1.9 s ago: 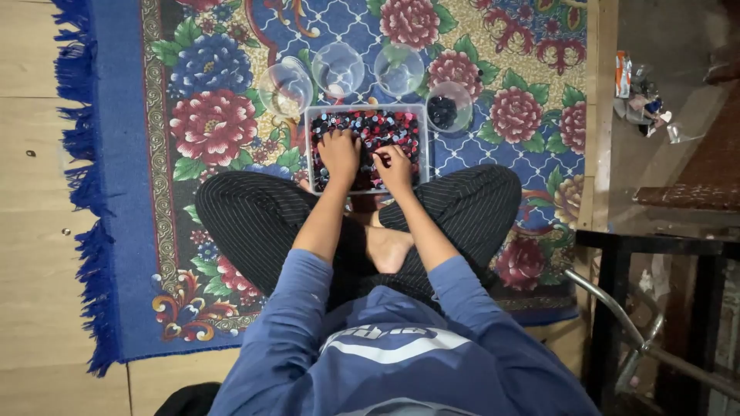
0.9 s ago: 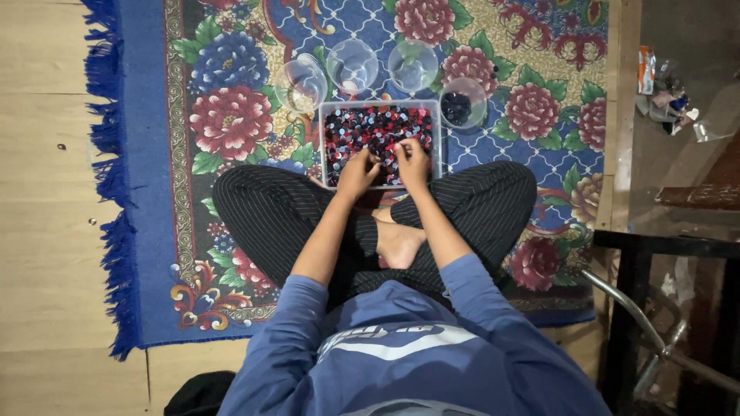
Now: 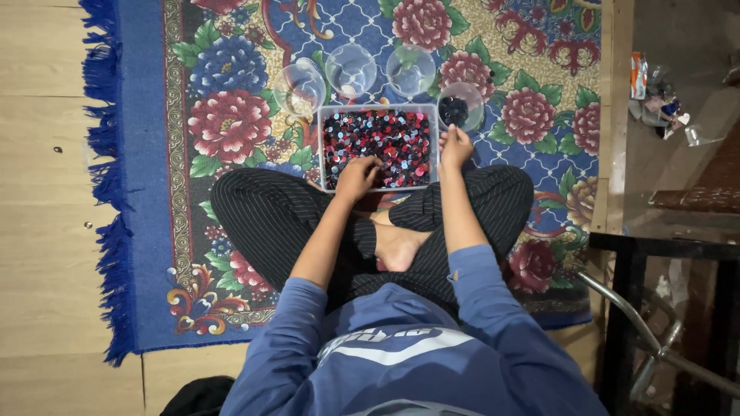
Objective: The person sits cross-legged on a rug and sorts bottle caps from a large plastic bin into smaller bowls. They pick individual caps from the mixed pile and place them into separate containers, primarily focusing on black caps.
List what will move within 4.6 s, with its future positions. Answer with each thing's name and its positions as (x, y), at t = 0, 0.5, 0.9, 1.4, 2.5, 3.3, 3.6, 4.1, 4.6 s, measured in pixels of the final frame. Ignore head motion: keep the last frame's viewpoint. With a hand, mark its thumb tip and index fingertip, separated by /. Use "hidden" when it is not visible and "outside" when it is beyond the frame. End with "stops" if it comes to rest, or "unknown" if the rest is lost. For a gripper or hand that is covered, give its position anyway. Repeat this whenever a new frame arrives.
black cap: hidden (377, 160) (370, 157) (372, 158) (446, 114) hidden hidden hidden hidden
left hand: (378, 169)/(381, 164) (376, 161)/(378, 156) (371, 154)/(372, 154) (370, 153)/(373, 155) (371, 155)/(370, 151) (351, 150)/(353, 146) (371, 165)/(365, 153) (369, 162)/(359, 142) (367, 159)/(365, 155)
right hand: (452, 124)/(453, 127) (420, 127)/(424, 119) (370, 164)/(370, 150) (374, 164)/(375, 154) (437, 123)/(446, 111) (381, 163)/(377, 157) (387, 156)/(385, 151) stops

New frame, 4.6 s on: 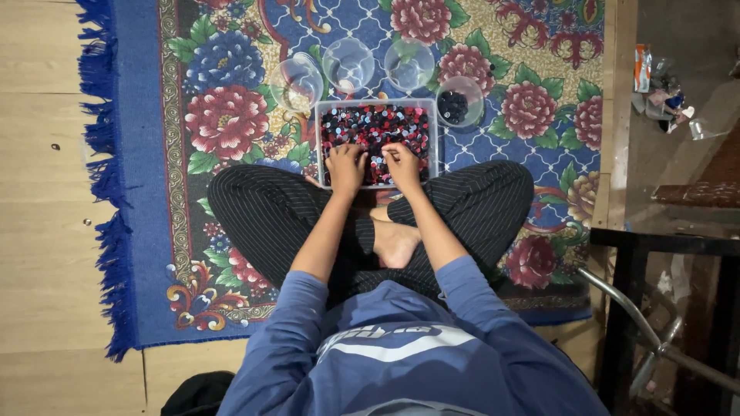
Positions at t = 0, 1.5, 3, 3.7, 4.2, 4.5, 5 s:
black cap: hidden (370, 159) (389, 153) (398, 149) (446, 109) hidden hidden
left hand: (366, 154)/(364, 150) (371, 161)/(367, 156) (376, 152)/(374, 149) (361, 143)/(356, 130) (372, 151)/(357, 134) (371, 154)/(366, 138) (371, 163)/(367, 154)
right hand: (385, 151)/(383, 147) (372, 158)/(372, 155) (383, 152)/(385, 150) (393, 147)/(393, 146) (450, 107)/(452, 102) (370, 155)/(372, 147) (385, 150)/(385, 144)

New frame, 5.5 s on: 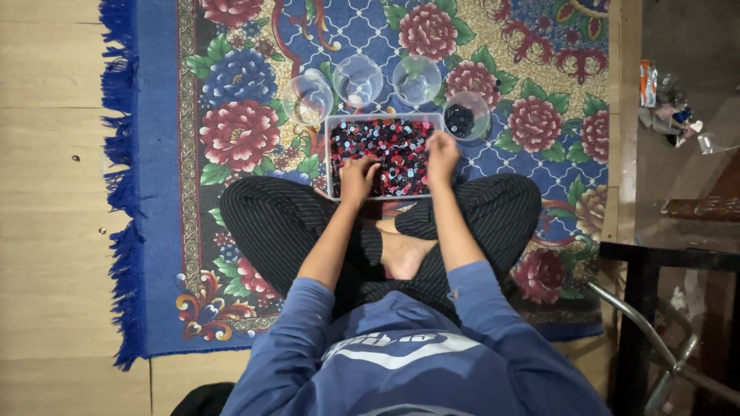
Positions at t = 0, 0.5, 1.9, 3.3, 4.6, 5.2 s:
black cap: hidden (380, 162) (398, 160) (388, 170) (385, 164) (389, 162)
left hand: (378, 164)/(378, 161) (379, 163)/(379, 156) (379, 164)/(370, 163) (385, 179)/(377, 164) (384, 166)/(384, 158) (351, 153)/(350, 148)
right hand: (431, 137)/(434, 131) (383, 164)/(380, 156) (401, 161)/(398, 153) (389, 170)/(384, 163) (386, 167)/(386, 158) (391, 165)/(388, 158)

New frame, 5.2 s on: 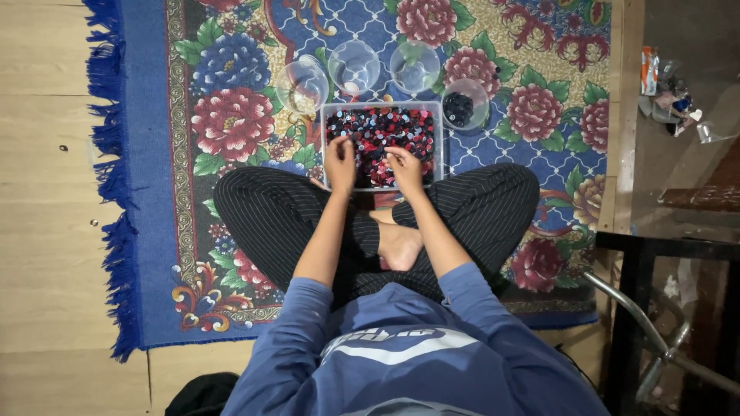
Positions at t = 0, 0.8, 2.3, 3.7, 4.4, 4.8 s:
black cap: (387, 151) (452, 107) hidden hidden hidden hidden
left hand: (348, 142)/(347, 138) (378, 157)/(376, 155) (373, 150)/(361, 128) (376, 160)/(374, 139) (370, 152)/(364, 147) (378, 153)/(379, 144)
right hand: (389, 155)/(386, 148) (446, 116)/(453, 104) (379, 143)/(391, 130) (379, 150)/(380, 134) (378, 147)/(382, 142) (379, 148)/(384, 144)

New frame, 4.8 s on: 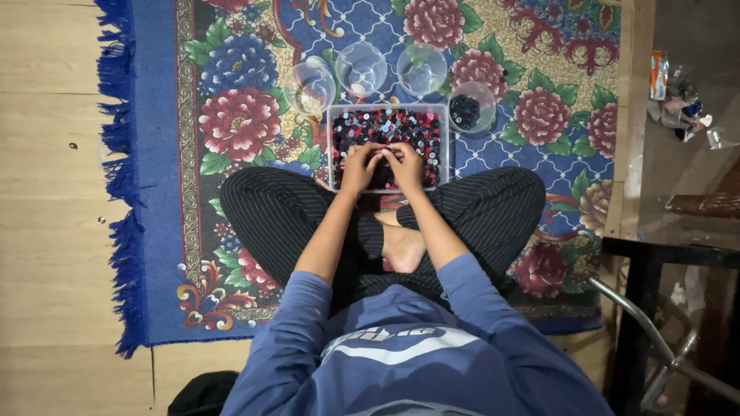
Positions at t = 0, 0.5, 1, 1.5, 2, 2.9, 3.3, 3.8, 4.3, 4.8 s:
black cap: (386, 149) (399, 146) (409, 145) (466, 111) hidden hidden hidden hidden hidden hidden
black cap: hidden hidden hidden hidden (409, 145) (412, 144) (453, 119) hidden hidden hidden
black cap: hidden hidden hidden hidden hidden (376, 148) (378, 148) (382, 150) (386, 156) (398, 150)
left hand: (381, 156)/(383, 146) (371, 148)/(369, 147) (374, 149)/(370, 148) (378, 151)/(372, 149) (381, 164)/(377, 150) (371, 152)/(374, 146) (375, 150)/(377, 145) (378, 153)/(379, 148) (383, 158)/(380, 150) (375, 149)/(369, 143)
right hand: (383, 151)/(388, 147) (396, 145)/(399, 143) (408, 141)/(409, 138) (464, 113)/(472, 106) (404, 146)/(405, 142) (408, 146)/(409, 139) (445, 122)/(450, 117) (382, 148)/(386, 140) (387, 153)/(387, 150) (395, 150)/(395, 147)

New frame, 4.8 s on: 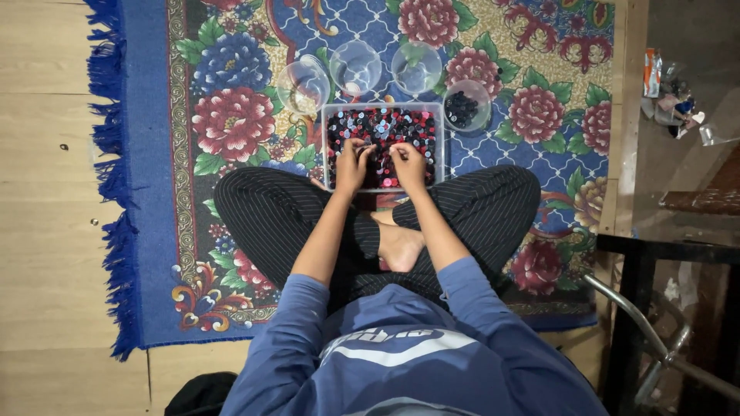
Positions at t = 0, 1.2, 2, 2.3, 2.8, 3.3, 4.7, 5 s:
black cap: (394, 149) (377, 157) (394, 150) (393, 151) (396, 151) (460, 112) hidden hidden
left hand: (372, 148)/(365, 143) (375, 155)/(374, 153) (372, 155)/(369, 147) (380, 158)/(380, 149) (380, 155)/(372, 153) (379, 154)/(369, 152) (366, 149)/(368, 134) (374, 146)/(369, 140)
right hand: (392, 149)/(392, 146) (377, 159)/(377, 153) (395, 152)/(394, 147) (395, 151)/(395, 148) (397, 150)/(398, 146) (452, 112)/(464, 108) (387, 156)/(387, 150) (386, 155)/(386, 151)

